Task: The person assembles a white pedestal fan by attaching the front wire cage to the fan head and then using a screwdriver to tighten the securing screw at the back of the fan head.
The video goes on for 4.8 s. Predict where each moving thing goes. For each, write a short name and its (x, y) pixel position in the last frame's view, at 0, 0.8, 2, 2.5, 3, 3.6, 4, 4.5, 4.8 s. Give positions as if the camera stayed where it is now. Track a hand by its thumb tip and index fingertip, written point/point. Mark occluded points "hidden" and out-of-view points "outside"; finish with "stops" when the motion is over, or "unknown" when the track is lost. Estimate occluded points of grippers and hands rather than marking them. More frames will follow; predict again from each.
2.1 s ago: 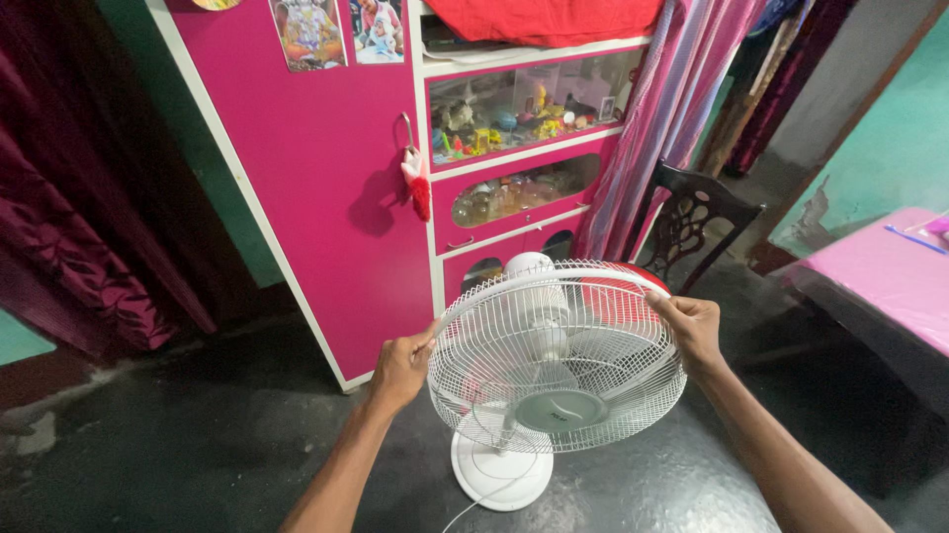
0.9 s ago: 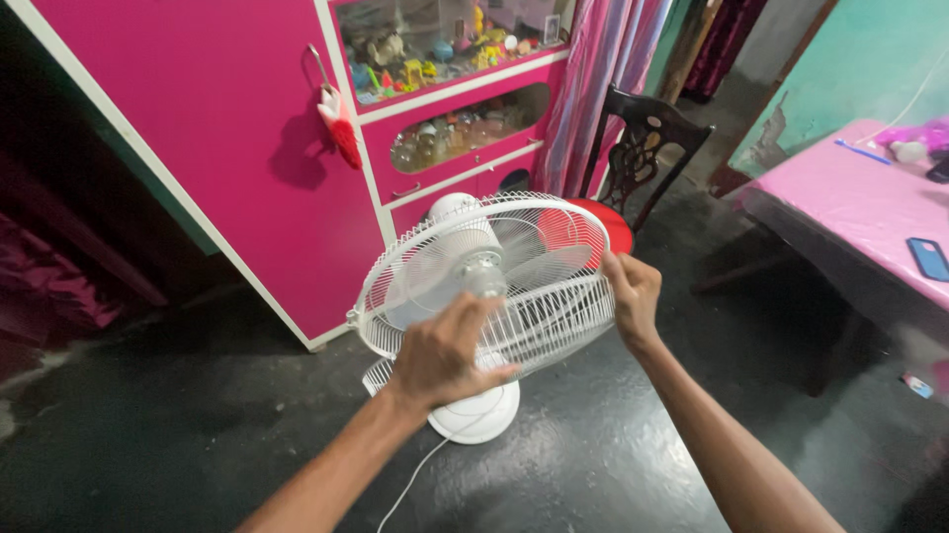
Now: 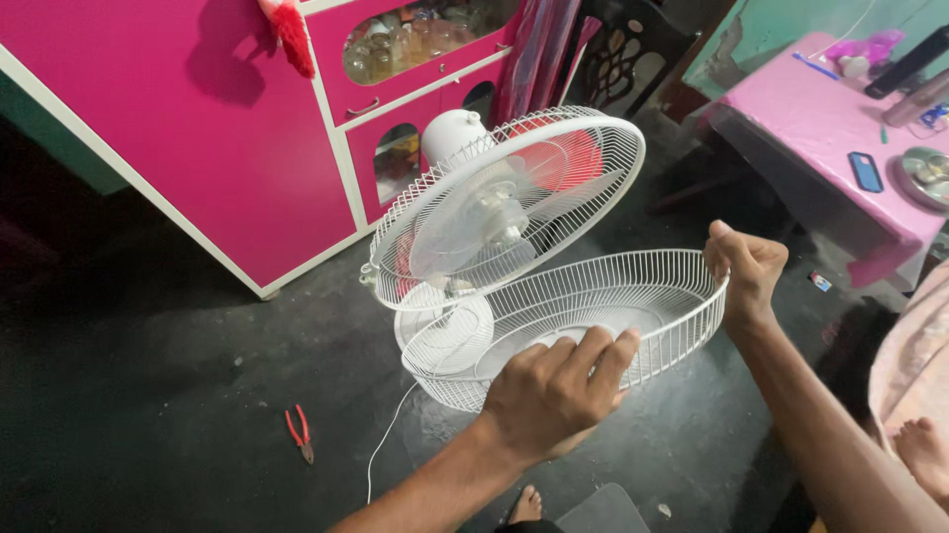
white front wire fan cage: (571, 318) (584, 311) (592, 280) (583, 272) (557, 278) (580, 268) (580, 265) (574, 268) (569, 272)
left hand: (614, 380)/(626, 328) (599, 355)/(593, 289) (605, 328)/(585, 257) (604, 320)/(580, 254) (586, 289)/(548, 224) (567, 233)/(537, 214) (553, 225)/(535, 219) (531, 211)/(509, 207) (519, 219)/(504, 216)
right hand: (719, 229)/(724, 276) (681, 195)/(691, 242) (662, 163)/(669, 198) (669, 169)/(659, 196) (666, 225)/(631, 213) (656, 232)/(649, 210) (658, 236)/(654, 214) (656, 230)/(653, 214) (654, 225)/(646, 212)

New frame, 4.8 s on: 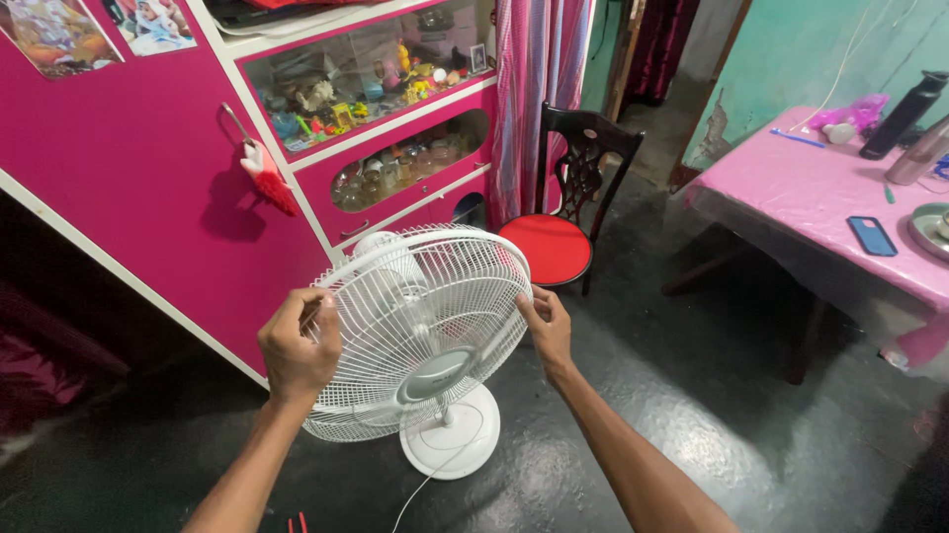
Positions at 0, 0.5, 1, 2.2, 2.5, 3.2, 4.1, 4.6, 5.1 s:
left hand: (327, 299)/(326, 298) (328, 302)/(329, 298) (322, 290)/(322, 285) (314, 282)/(324, 277) (344, 309)/(325, 284) (373, 313)/(337, 268) (380, 314)/(351, 281) (382, 299)/(344, 277) (328, 353)/(262, 354)
right hand: (520, 298)/(525, 287) (521, 299)/(525, 289) (517, 303)/(520, 294) (520, 296)/(524, 292) (522, 299)/(525, 292) (524, 300)/(528, 297) (500, 266)/(506, 246) (460, 311)/(490, 243) (460, 310)/(490, 240)

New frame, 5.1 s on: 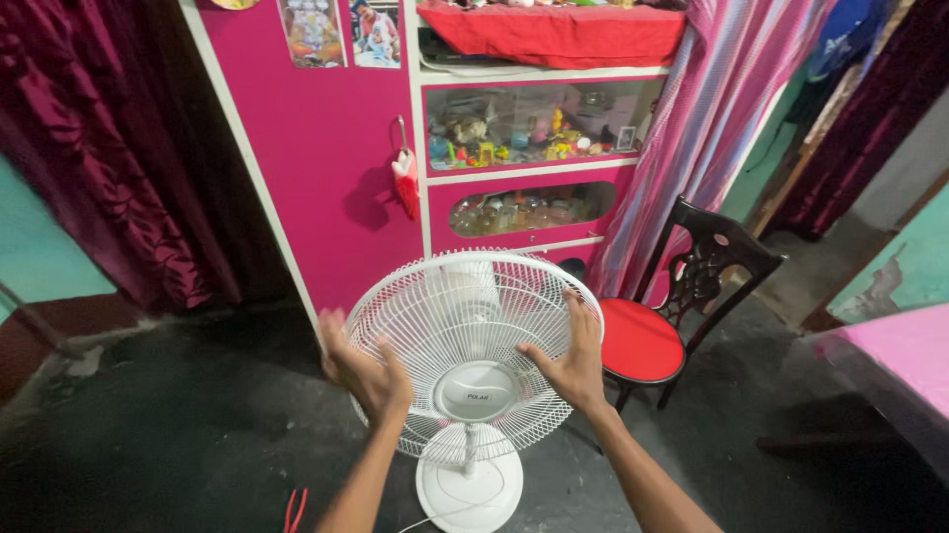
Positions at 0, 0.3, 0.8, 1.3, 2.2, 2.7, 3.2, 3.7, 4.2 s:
white front wire fan cage: (472, 363) (464, 363) (465, 357) (461, 353) (454, 353) (460, 352) (462, 351) stops
left hand: (384, 341)/(331, 321) (339, 396)/(361, 386) (338, 404)/(355, 398) (336, 380)/(353, 365) (326, 369)/(351, 370) (312, 343)/(307, 321) (366, 300)/(370, 286) (373, 301)/(376, 285) (374, 298)/(374, 293)
right hand: (519, 348)/(571, 289) (530, 347)/(575, 299) (550, 335)/(579, 300) (552, 339)/(582, 308) (541, 340)/(572, 313) (550, 338)/(585, 308) (549, 331)/(583, 301) (552, 330)/(584, 297) (555, 323)/(586, 295)

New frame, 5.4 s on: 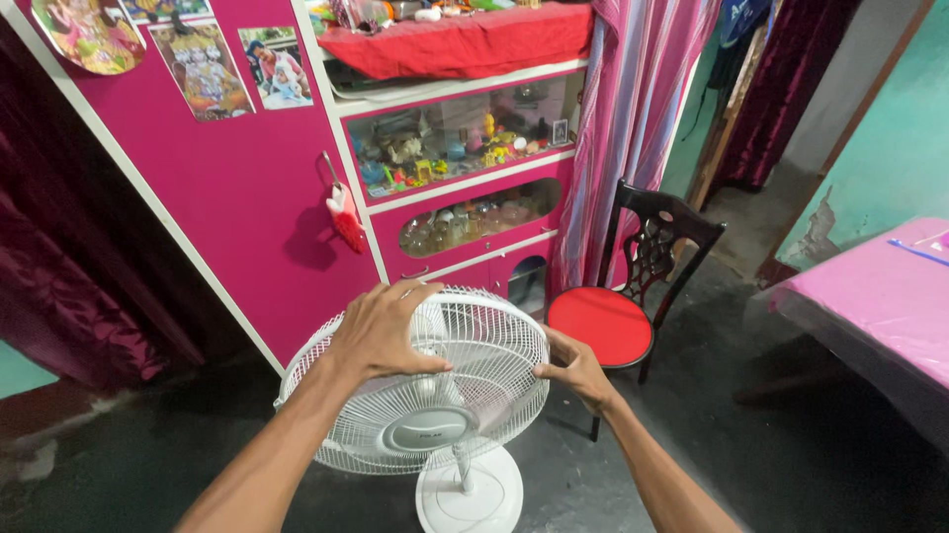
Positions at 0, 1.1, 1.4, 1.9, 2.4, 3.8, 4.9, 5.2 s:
white front wire fan cage: (418, 388) (405, 364) (382, 352) (373, 343) (392, 338) (377, 339) (367, 339) (378, 335)
white pedestal fan: (430, 355) (408, 334) (388, 326) (380, 325) (399, 316) (378, 323) (374, 323) (392, 322)
left hand: (444, 371)/(438, 281) (407, 334)/(403, 261) (377, 327)/(379, 252) (363, 318)/(367, 247) (393, 305)/(395, 237) (380, 312)/(373, 240) (374, 306)/(365, 243) (383, 299)/(335, 246)
right hand: (532, 371)/(532, 323) (509, 365)/(515, 329) (493, 361)/(490, 327) (482, 347)/(478, 327) (508, 338)/(506, 317) (483, 363)/(472, 306) (463, 378)/(461, 314) (474, 375)/(475, 315)

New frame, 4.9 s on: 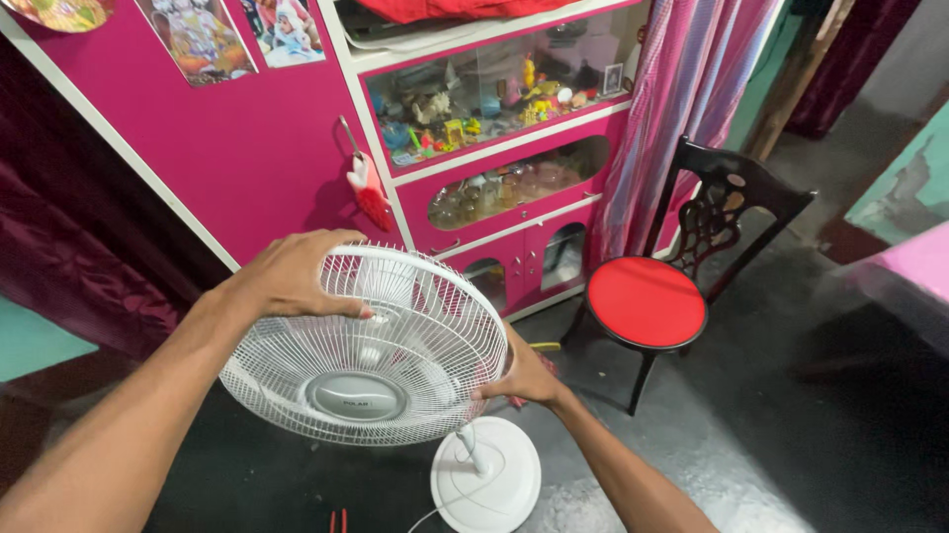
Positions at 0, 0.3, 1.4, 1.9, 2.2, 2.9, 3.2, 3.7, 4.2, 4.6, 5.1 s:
white front wire fan cage: (365, 352) (380, 344) (394, 334) (397, 374) (396, 396) (405, 411) (408, 418) (409, 429) (406, 448) (401, 430) (406, 443)
white pedestal fan: (383, 320) (398, 320) (412, 311) (421, 401) (420, 421) (424, 432) (424, 439) (425, 446) (431, 459) (436, 431) (442, 435)
left hand: (367, 320)/(360, 237) (377, 313)/(314, 248) (464, 452)/(460, 449) (457, 468)/(467, 443) (442, 474)/(457, 442) (436, 493)/(437, 442) (426, 500)/(433, 448) (405, 506)/(356, 457) (434, 506)/(347, 497) (481, 484)/(444, 473) (480, 485)/(448, 471)
right hand: (480, 396)/(480, 316) (492, 397)/(496, 318) (536, 399)/(534, 347) (537, 403)/(542, 350) (531, 416)/(526, 363) (531, 443)/(534, 391) (529, 452)/(530, 405) (539, 462)/(542, 400) (542, 461)/(540, 401) (527, 431)/(529, 410) (523, 437)/(522, 419)

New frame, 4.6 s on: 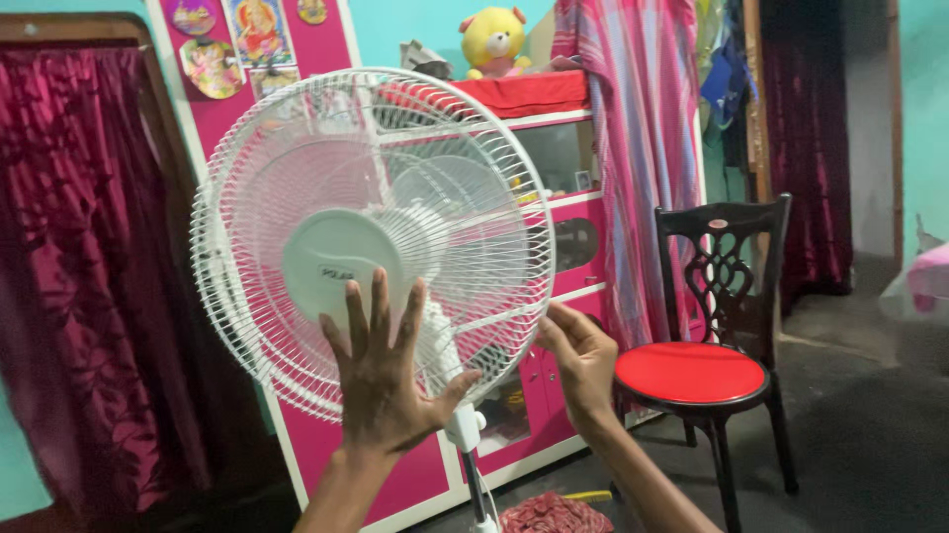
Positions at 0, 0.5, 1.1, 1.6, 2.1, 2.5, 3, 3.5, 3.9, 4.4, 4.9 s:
white front wire fan cage: (363, 252) (367, 260) (360, 271) (391, 285) (407, 276) (396, 263) (411, 252) (403, 261) (392, 254) (380, 240) (375, 240)
white pedestal fan: (412, 274) (418, 267) (410, 284) (410, 305) (409, 292) (397, 266) (414, 251) (406, 261) (397, 305) (399, 308) (409, 312)
left hand: (481, 380)/(416, 286) (479, 379)/(423, 287) (477, 396)/(426, 301) (268, 310)/(185, 279) (221, 299)/(240, 295) (193, 261)/(222, 256) (221, 171)/(238, 182) (176, 187)/(234, 191) (272, 365)/(293, 345) (314, 380)/(322, 372) (357, 410)/(374, 396)
right hand: (544, 321)/(543, 302) (539, 322)/(536, 309) (549, 242)/(542, 234) (510, 208)/(523, 164) (523, 166)/(534, 148) (503, 153)/(521, 129) (471, 58)/(476, 62) (466, 80)/(474, 88) (527, 238)/(570, 192) (525, 310)/(536, 300) (495, 373)/(507, 357)

